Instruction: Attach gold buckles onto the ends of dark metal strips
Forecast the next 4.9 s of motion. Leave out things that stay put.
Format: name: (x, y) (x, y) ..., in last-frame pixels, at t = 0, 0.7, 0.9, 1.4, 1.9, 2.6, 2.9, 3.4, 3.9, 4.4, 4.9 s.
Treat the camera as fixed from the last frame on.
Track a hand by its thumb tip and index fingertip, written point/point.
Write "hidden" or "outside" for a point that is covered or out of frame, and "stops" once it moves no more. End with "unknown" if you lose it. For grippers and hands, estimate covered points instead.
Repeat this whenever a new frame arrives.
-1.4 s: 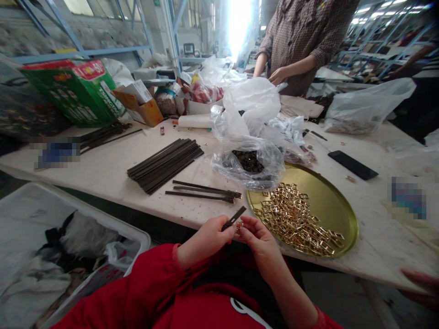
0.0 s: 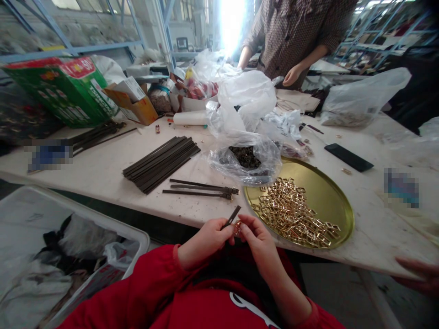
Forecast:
dark flat strip: (231, 218) (233, 219) (234, 218) (231, 217) (233, 217) (234, 229) (236, 230) (238, 231) (239, 235) stops
gold buckle: (238, 228) (239, 229) (241, 225) (236, 234) (247, 225) (239, 232) (239, 231) (238, 234) (238, 238) stops
left hand: (237, 227)/(233, 241) (237, 227)/(234, 241) (241, 230)/(237, 236) (234, 229)/(231, 236) (232, 225)/(231, 234) (236, 231)/(235, 241) (236, 236)/(238, 239) (239, 238)/(238, 241) (240, 241)/(240, 246) (240, 238)/(240, 250) (239, 241)/(239, 255)
right hand: (240, 224)/(239, 218) (239, 228)/(238, 220) (247, 222)/(246, 220) (238, 231)/(240, 230) (250, 223)/(249, 216) (243, 225)/(242, 223) (243, 225)/(243, 228) (243, 228)/(241, 237) (241, 235)/(239, 230) (243, 237)/(239, 232) (242, 239)/(242, 240)

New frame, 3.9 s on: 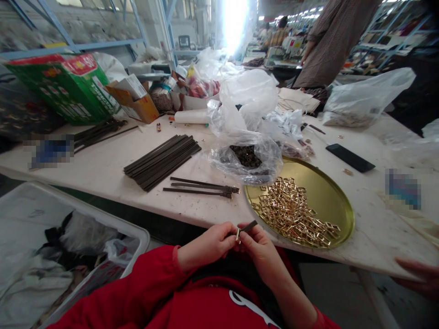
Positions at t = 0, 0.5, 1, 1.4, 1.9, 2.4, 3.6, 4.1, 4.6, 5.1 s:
dark flat strip: (239, 233) (240, 232) (241, 234) (239, 234) (241, 237) (243, 238) (239, 245) (242, 249) (241, 248) (241, 244)
gold buckle: (238, 237) (238, 236) (238, 239) (237, 240) (238, 243) (240, 243) (242, 247) (244, 250) (244, 248) (244, 243)
left hand: (240, 239)/(240, 244) (240, 236)/(240, 248) (239, 239)/(239, 253) (238, 240)/(237, 251) (239, 244)/(240, 257) (241, 245)/(243, 258) (244, 249)/(237, 261) (243, 255)/(238, 267) (243, 251)/(239, 265) (241, 254)/(239, 261)
right hand: (241, 233)/(239, 229) (243, 235)/(239, 231) (242, 237)/(242, 238) (241, 237)/(240, 236) (242, 241)/(240, 242) (242, 241)/(242, 244) (245, 249)/(241, 245) (250, 245)/(247, 253) (247, 250)/(247, 250) (244, 246)/(249, 242)

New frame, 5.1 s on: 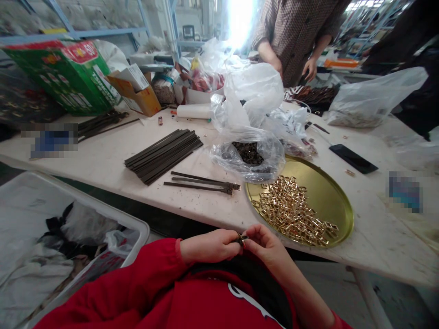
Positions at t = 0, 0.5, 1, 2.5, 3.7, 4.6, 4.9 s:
dark flat strip: (240, 239) (238, 234) (241, 233) (246, 210) (227, 189) (237, 190) (239, 196)
gold buckle: (243, 239) (240, 235) (243, 234) (251, 207) (231, 190) (241, 190) hidden
left hand: (240, 249)/(237, 256) (238, 240)/(237, 248) (242, 238)/(242, 247) (244, 214)/(251, 203) (228, 190)/(230, 192) (238, 194)/(238, 198) (238, 198)/(239, 204)
right hand: (243, 242)/(248, 238) (246, 247)/(241, 238) (248, 242)/(244, 243) (252, 205)/(249, 206) (246, 161)/(243, 160) (247, 188)/(241, 187) (247, 194)/(238, 189)

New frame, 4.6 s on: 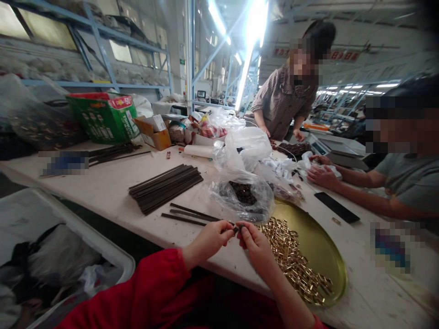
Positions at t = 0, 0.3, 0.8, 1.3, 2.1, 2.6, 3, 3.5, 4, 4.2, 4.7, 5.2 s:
dark flat strip: (233, 228) (234, 235) (233, 237) (234, 238) (236, 249) (233, 261) (230, 270) (229, 274) (229, 288) (232, 288) (230, 292) (232, 295)
gold buckle: (237, 229) hidden hidden hidden hidden hidden hidden hidden (246, 293) (247, 293) hidden hidden
small dark loop: (239, 230) (239, 235) (236, 237) (236, 237) (239, 248) (236, 258) (234, 266) (232, 271) (233, 285) (235, 286) (235, 290) hidden
left hand: (233, 232)/(233, 237) (233, 237)/(234, 244) (232, 239)/(233, 246) (233, 237)/(236, 233) (240, 247)/(237, 257) (234, 274)/(231, 284) (230, 266)/(229, 267) (229, 274)/(231, 272) (228, 290)/(230, 293) (231, 292)/(231, 294) (226, 296)/(225, 305) (227, 299)/(228, 309)
right hand: (242, 228)/(236, 226) (242, 234)/(234, 227) (238, 237)/(236, 237) (240, 237)/(232, 232) (243, 247)/(235, 248) (233, 276)/(233, 282) (238, 265)/(238, 271) (236, 271)/(237, 278) (237, 288)/(234, 269) (236, 291)/(232, 271) (236, 294)/(231, 270) (240, 298)/(230, 272)

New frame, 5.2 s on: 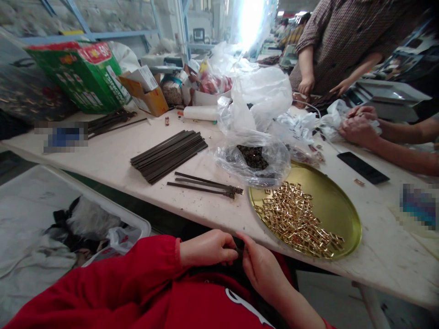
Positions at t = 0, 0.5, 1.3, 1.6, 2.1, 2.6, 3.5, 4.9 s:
dark flat strip: (239, 251) (235, 235) (204, 189) (202, 186) stops
dark flat strip: hidden hidden hidden hidden hidden (173, 156) (259, 210) (237, 199)
left hand: (235, 257)/(235, 264) (229, 242)/(229, 253) (216, 197)/(220, 185) (184, 157)/(184, 157) (182, 159)/(178, 157) (177, 155)/(174, 155) (213, 223)/(216, 220) (235, 210)/(240, 207)
right hand: (247, 255)/(237, 234) (233, 244)/(229, 232) (226, 196)/(225, 187) (222, 198)/(227, 184) (230, 209)/(233, 194) (236, 218)/(232, 204) (322, 195)/(312, 197) (254, 181)/(251, 178)

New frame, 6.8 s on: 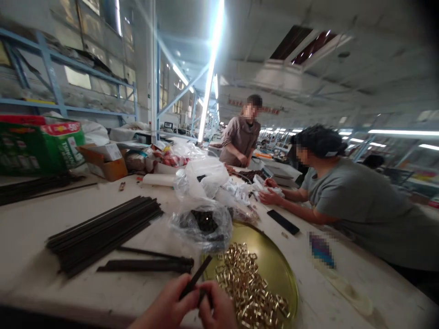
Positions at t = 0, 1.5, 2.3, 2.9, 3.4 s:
dark flat strip: (192, 281) (199, 304) (192, 316) (192, 324) (194, 322)
small dark loop: (204, 292) (219, 294) (207, 306) (193, 323) (196, 323)
left hand: (198, 286)/(194, 298) (196, 306)/(194, 321) (187, 321)/outside outside (195, 328)/outside
right hand: (203, 296)/(198, 298) (215, 296)/(218, 301) (209, 307)/(212, 310) (199, 315)/(199, 318) (204, 299)/(203, 327)

